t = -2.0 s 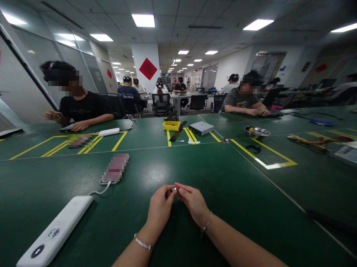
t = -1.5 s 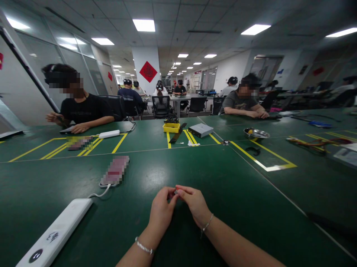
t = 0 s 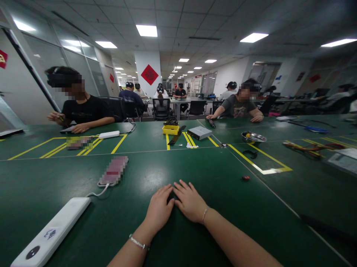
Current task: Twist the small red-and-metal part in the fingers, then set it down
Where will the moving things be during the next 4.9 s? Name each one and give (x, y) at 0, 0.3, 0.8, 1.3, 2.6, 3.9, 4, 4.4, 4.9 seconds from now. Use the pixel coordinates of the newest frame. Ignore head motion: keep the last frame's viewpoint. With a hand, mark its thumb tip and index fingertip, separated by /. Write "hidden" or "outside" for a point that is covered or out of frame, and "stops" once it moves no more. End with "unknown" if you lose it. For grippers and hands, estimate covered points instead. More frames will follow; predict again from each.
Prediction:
small red plastic cap: (248, 178) (248, 178) (248, 178) (248, 178) hidden (175, 188) (175, 188) (173, 189) (173, 190)
small dark and silver metal connector: (244, 178) (244, 178) hidden hidden (170, 191) stops
left hand: (172, 199)/(174, 188) (173, 201)/(176, 189) (170, 201)/(176, 193) (173, 197)/(176, 194) (171, 194)/(171, 189) (171, 195)/(172, 192) stops
right hand: (177, 198)/(173, 185) (220, 174)/(216, 165) (242, 178)/(238, 174) (221, 172)/(217, 168) (214, 177)/(212, 176) (177, 191)/(176, 187) (176, 192)/(175, 188) (175, 190)/(174, 189) (175, 192)/(173, 190)

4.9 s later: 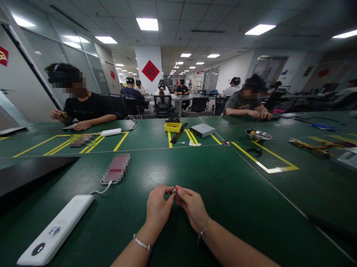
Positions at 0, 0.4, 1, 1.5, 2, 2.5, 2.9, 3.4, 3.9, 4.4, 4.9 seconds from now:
small red plastic cap: (177, 190) (186, 182) (223, 180) (258, 178) (258, 178) (258, 178) (258, 178) (258, 178) (258, 178) (230, 175) (213, 174)
small dark and silver metal connector: (174, 191) (184, 184) (257, 179) (257, 180) (257, 180) hidden hidden hidden (177, 192) (172, 188) (173, 189)
left hand: (174, 194)/(173, 192) (176, 196)/(174, 187) (171, 194)/(173, 188) (172, 195)/(173, 184) (178, 201)/(180, 190) (177, 201)/(180, 192) (177, 201)/(180, 193) (179, 197)/(180, 191) (177, 192)/(179, 194) (172, 187)/(174, 190) (174, 192)/(173, 187)
right hand: (179, 190)/(176, 188) (188, 180)/(188, 178) (259, 177)/(258, 179) (214, 174)/(211, 169) (205, 182)/(201, 173) (252, 179)/(249, 175) (248, 173)/(247, 173) (203, 178)/(202, 175) (181, 196)/(180, 188) (247, 179)/(247, 176) (214, 177)/(210, 175)

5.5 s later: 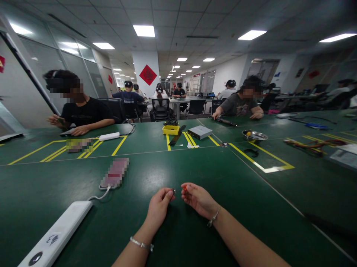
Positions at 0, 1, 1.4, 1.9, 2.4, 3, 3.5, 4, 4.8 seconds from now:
small red plastic cap: (184, 191) (179, 192) (177, 190) (177, 191) (176, 192) hidden hidden (247, 181) (247, 181)
small dark and silver metal connector: (173, 191) (175, 195) (175, 194) (175, 193) (174, 194) (235, 172) (244, 178) (245, 178) hidden
left hand: (173, 192)/(174, 194) (176, 198)/(176, 194) (175, 197)/(175, 193) (175, 197)/(175, 194) (174, 197)/(174, 194) (171, 194)/(171, 191) (171, 197)/(172, 194) (174, 202)/(175, 188) (174, 203)/(177, 197)
right hand: (187, 187)/(184, 186) (180, 194)/(177, 189) (179, 194)/(175, 188) (179, 194)/(175, 187) (178, 195)/(175, 189) (236, 171)/(235, 171) (248, 176)/(249, 177) (181, 200)/(177, 186) (247, 179)/(242, 176)

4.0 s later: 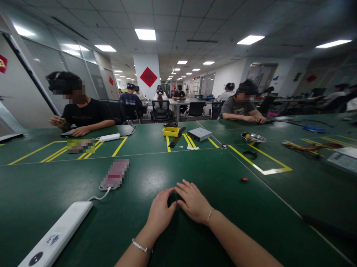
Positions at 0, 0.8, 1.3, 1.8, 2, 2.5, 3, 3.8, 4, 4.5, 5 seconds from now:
small red plastic cap: (247, 179) (247, 179) (247, 179) (247, 179) (247, 179) (220, 181) (199, 182) (185, 192) (184, 192) (180, 195) (178, 193)
small dark and silver metal connector: (243, 179) hidden hidden (177, 196) (175, 198) (169, 193) (171, 193) (175, 195) stops
left hand: (173, 203)/(174, 189) (173, 204)/(177, 198) (173, 203)/(177, 199) (175, 198)/(177, 198) (174, 198)/(178, 203) (170, 196)/(171, 191) (172, 196)/(172, 193) (174, 199)/(175, 195) (175, 200)/(175, 195) (175, 202)/(176, 198) (174, 199)/(174, 198)
right hand: (180, 201)/(176, 187) (245, 181)/(240, 177) (240, 176)/(238, 174) (181, 198)/(178, 196) (179, 201)/(177, 192) (238, 180)/(235, 178) (197, 182)/(196, 182) (186, 192)/(185, 188) (185, 195)/(184, 189) (180, 192)/(181, 196) (183, 187)/(176, 193)

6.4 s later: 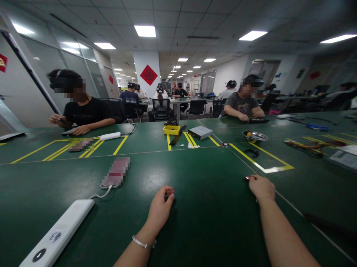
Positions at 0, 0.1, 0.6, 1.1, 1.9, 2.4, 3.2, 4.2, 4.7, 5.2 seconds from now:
small red plastic cap: hidden hidden (249, 179) (249, 179) (249, 179) (249, 179) (207, 176) (183, 190) (182, 191) (179, 189)
small dark and silver metal connector: (247, 179) (247, 179) (247, 179) (228, 179) (198, 179) (177, 196) (174, 190) (177, 192) (178, 194) (175, 192)
left hand: (172, 195)/(173, 191) (172, 195)/(173, 191) (175, 201)/(178, 188) (176, 202)/(178, 192) (177, 196)/(178, 191) (174, 193)/(177, 196) (173, 192)/(173, 187) (175, 196)/(176, 191) (177, 198)/(178, 194) (174, 196)/(175, 194)
right hand: (251, 177)/(250, 177) (246, 175)/(246, 173) (180, 203)/(175, 190) (249, 179)/(244, 174) (202, 182)/(200, 179) (204, 180)/(201, 171) (207, 174)/(205, 176) (185, 189)/(183, 188) (181, 190)/(181, 192) (182, 187)/(176, 194)

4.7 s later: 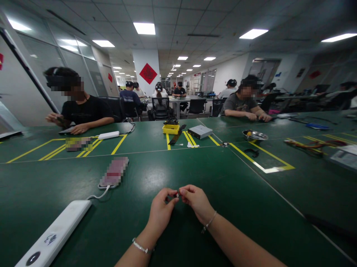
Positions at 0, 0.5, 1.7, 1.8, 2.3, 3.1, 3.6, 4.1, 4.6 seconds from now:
small red plastic cap: (180, 193) (177, 191) hidden hidden (246, 179) (246, 179) (246, 179) (246, 179) hidden
small dark and silver metal connector: (177, 195) (174, 193) hidden hidden (250, 180) hidden hidden (177, 194) (168, 190)
left hand: (176, 199)/(177, 194) (173, 197)/(174, 194) (170, 195)/(170, 188) (171, 196)/(171, 188) (177, 205)/(179, 190) (176, 204)/(179, 192) (177, 202)/(179, 194) (175, 194)/(176, 196) (168, 189)/(170, 188)
right hand: (180, 190)/(180, 192) (181, 188)/(175, 194) (251, 176)/(251, 176) (244, 173)/(243, 169) (187, 197)/(181, 186) (241, 175)/(240, 174) (219, 175)/(216, 172) (187, 192)/(182, 181) (237, 179)/(234, 178)

